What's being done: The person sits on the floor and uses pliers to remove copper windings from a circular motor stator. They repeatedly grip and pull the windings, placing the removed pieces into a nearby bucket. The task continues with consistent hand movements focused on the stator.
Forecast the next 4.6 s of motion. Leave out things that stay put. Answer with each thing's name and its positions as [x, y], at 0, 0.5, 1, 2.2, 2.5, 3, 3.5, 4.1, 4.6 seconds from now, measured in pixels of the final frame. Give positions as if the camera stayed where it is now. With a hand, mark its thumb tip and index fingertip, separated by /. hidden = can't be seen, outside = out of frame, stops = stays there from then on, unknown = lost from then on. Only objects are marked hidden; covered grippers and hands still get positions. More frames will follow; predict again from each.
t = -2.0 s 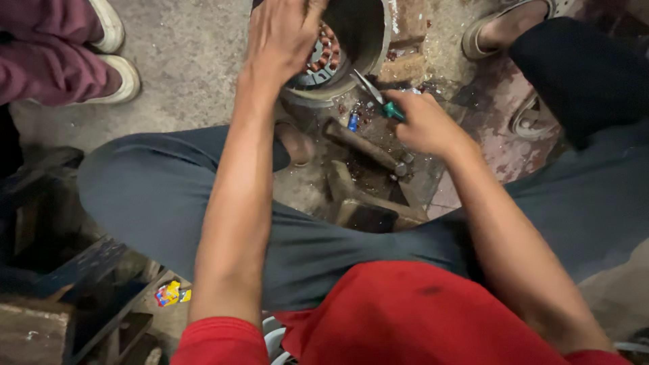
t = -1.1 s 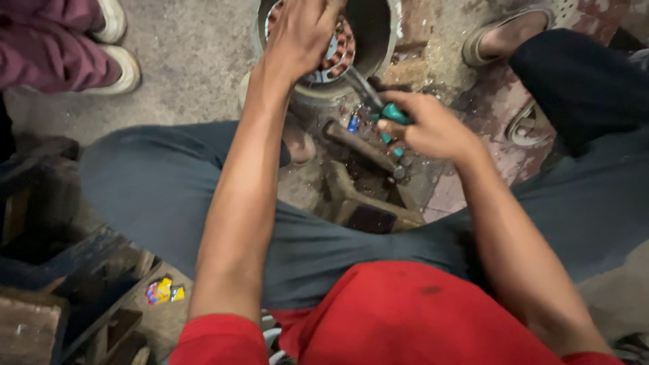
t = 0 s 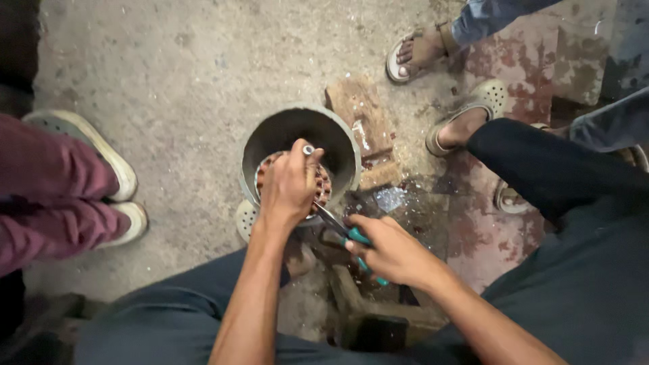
circular motor stator with copper windings: [294, 185] [306, 181] [287, 183] [299, 156] [301, 174] [311, 177] [307, 169] [310, 174] [304, 167]
teal-handled needle-nose pliers: [347, 232] [352, 235] [335, 219] [370, 196] [351, 207] [370, 201] [379, 202] [370, 204] [363, 201]
left hand: [318, 149]/[308, 155] [309, 142]/[308, 155] [304, 140]/[295, 147] [287, 114]/[292, 136] [293, 142]/[298, 158] [324, 146]/[321, 139] [306, 126]/[308, 141] [319, 128]/[318, 143] [321, 126]/[317, 136]
right hand: [352, 247]/[345, 226] [354, 246]/[340, 237] [363, 250]/[344, 207] [375, 218]/[369, 194] [378, 214]/[361, 192] [397, 227]/[373, 199] [387, 221]/[371, 195] [371, 215]/[358, 191] [378, 241]/[354, 195]

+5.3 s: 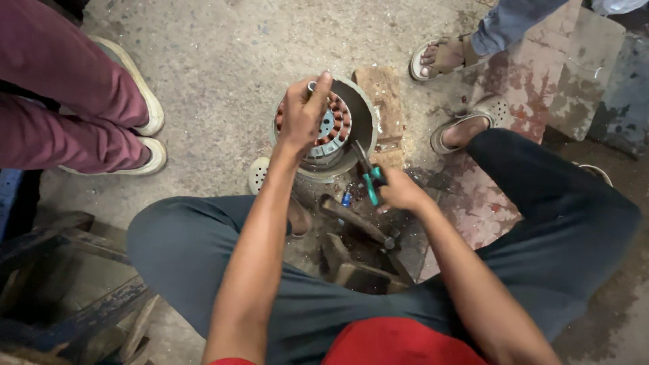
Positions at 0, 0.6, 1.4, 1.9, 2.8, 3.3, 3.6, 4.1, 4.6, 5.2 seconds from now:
circular motor stator with copper windings: [314, 124] [313, 122] [314, 128] [311, 125] [313, 126] [310, 126] [314, 128] [314, 125] [317, 122] [294, 117]
teal-handled needle-nose pliers: [369, 170] [371, 170] [375, 170] [368, 174] [362, 174] [381, 158] [360, 166] [375, 158] [365, 166] [383, 156]
left hand: [326, 76]/[328, 102] [343, 81]/[334, 110] [332, 76]/[326, 111] [349, 86]/[329, 115] [354, 88]/[339, 110] [350, 90]/[334, 120] [349, 105]/[360, 96] [354, 99]/[356, 112] [355, 90]/[348, 112] [321, 72]/[323, 93]
right hand: [383, 190]/[371, 164] [376, 189]/[370, 171] [380, 185]/[383, 173] [378, 192]/[380, 179] [367, 187]/[366, 182] [383, 170]/[376, 174] [365, 173]/[362, 182] [382, 162]/[366, 175] [372, 174]/[363, 184] [387, 169]/[374, 172]

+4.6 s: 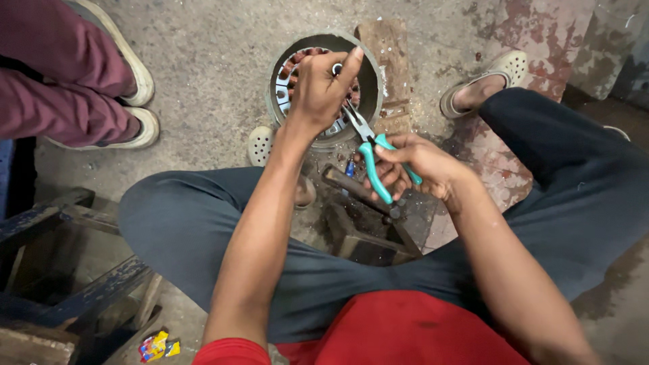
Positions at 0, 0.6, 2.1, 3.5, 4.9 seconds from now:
circular motor stator with copper windings: [316, 91] [290, 87] [315, 99] [329, 103] [322, 97]
teal-handled needle-nose pliers: [369, 139] [390, 128] [380, 142] [383, 160] [394, 148]
left hand: [357, 53]/[350, 79] [319, 32]/[322, 58] [324, 35]/[323, 73] [366, 53]/[362, 82] [343, 53]/[337, 82]
right hand: [377, 148]/[367, 159] [394, 142]/[379, 146] [384, 152]/[389, 148] [380, 196]/[363, 170] [398, 169]/[391, 140]

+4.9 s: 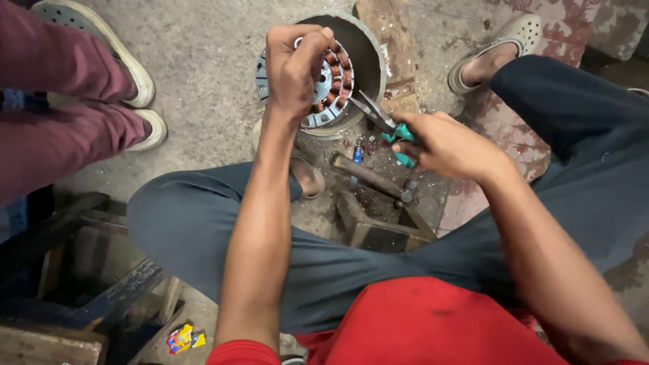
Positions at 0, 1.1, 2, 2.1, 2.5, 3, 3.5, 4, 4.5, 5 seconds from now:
circular motor stator with copper windings: [306, 82] [308, 86] [308, 84] [307, 83] [307, 86] [320, 92] [290, 80] [293, 84] [299, 87] [305, 86]
teal-handled needle-nose pliers: [390, 128] [389, 126] [390, 122] [389, 123] [382, 122] [385, 124] [389, 95] [389, 117] [388, 121] [382, 118]
left hand: [323, 31]/[321, 64] [341, 37]/[344, 68] [325, 49]/[334, 62] [325, 48]/[334, 61] [323, 54]/[329, 69] [341, 53]/[345, 77] [313, 40]/[321, 66] [302, 12]/[302, 50] [307, 17]/[305, 58] [302, 13]/[307, 55]
right hand: [396, 150]/[387, 120] [387, 144]/[389, 121] [394, 140]/[393, 120] [396, 143]/[393, 119] [405, 149]/[394, 121] [390, 142]/[396, 127] [390, 112]/[394, 98] [393, 134]/[392, 110] [397, 137]/[390, 117] [407, 148]/[389, 113]

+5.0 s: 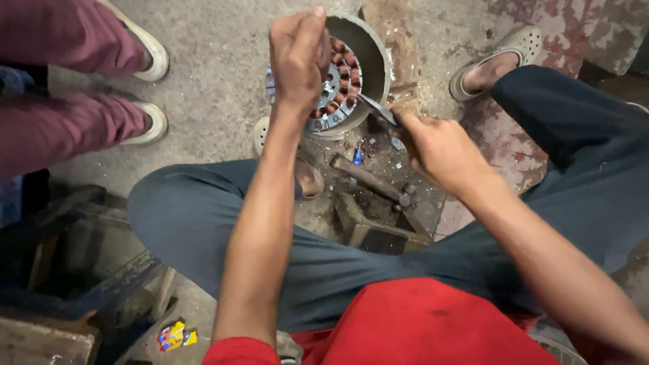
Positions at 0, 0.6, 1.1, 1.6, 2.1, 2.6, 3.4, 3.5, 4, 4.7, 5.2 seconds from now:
circular motor stator with copper windings: [315, 84] [327, 91] [283, 72] [298, 82] [306, 81] [322, 84] [306, 80] [305, 77] [306, 80] [309, 88] [326, 93]
teal-handled needle-nose pliers: [390, 120] [389, 121] [389, 106] [382, 125] [376, 124] [378, 124] [395, 118] [389, 118] [382, 130] [382, 125] [372, 126]
left hand: [315, 11]/[318, 54] [331, 18]/[326, 61] [319, 22]/[320, 62] [324, 23]/[326, 64] [316, 17]/[314, 65] [319, 14]/[313, 61] [293, 11]/[291, 54] [299, 12]/[304, 53] [316, 12]/[314, 58] [333, 23]/[329, 65] [355, 31]/[348, 70]
right hand: [414, 150]/[398, 115] [388, 134]/[393, 120] [406, 127]/[395, 101] [387, 141]/[388, 123] [402, 156]/[393, 129] [378, 135]/[381, 111] [397, 129]/[402, 119] [393, 133]/[396, 120] [391, 144]/[394, 128] [412, 148]/[397, 124] [397, 157]/[386, 120]

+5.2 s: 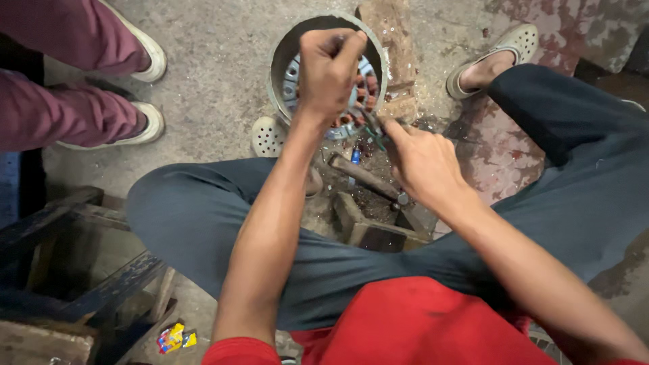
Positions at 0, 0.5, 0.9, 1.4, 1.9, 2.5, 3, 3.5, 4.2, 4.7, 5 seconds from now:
circular motor stator with copper windings: [331, 93] [314, 88] [294, 75] [309, 81] [308, 84] [321, 88] [325, 90] [300, 88] [304, 85] [313, 89] [303, 87]
teal-handled needle-nose pliers: [374, 128] [381, 142] [391, 116] [385, 133] [380, 136] [384, 131] [371, 136] [402, 113] [389, 125] [383, 123] [402, 117]
copper winding piece: hidden hidden hidden hidden hidden hidden hidden hidden hidden [343, 94] [386, 78]
left hand: [360, 33]/[352, 71] [340, 28]/[330, 68] [304, 1]/[305, 55] [315, 1]/[310, 62] [316, 6]/[311, 64] outside/[313, 56] [302, 2]/[311, 57] [342, 17]/[325, 65] [337, 17]/[320, 69] [355, 26]/[332, 76] [353, 24]/[323, 67]
right hand: [398, 159]/[388, 122] [371, 165]/[363, 163] [408, 131]/[409, 117] [407, 167]/[376, 136] [406, 169]/[390, 130] [407, 155]/[390, 118] [378, 171]/[354, 141] [420, 142]/[411, 109] [416, 149]/[381, 118] [400, 143]/[376, 123] [392, 142]/[378, 125]

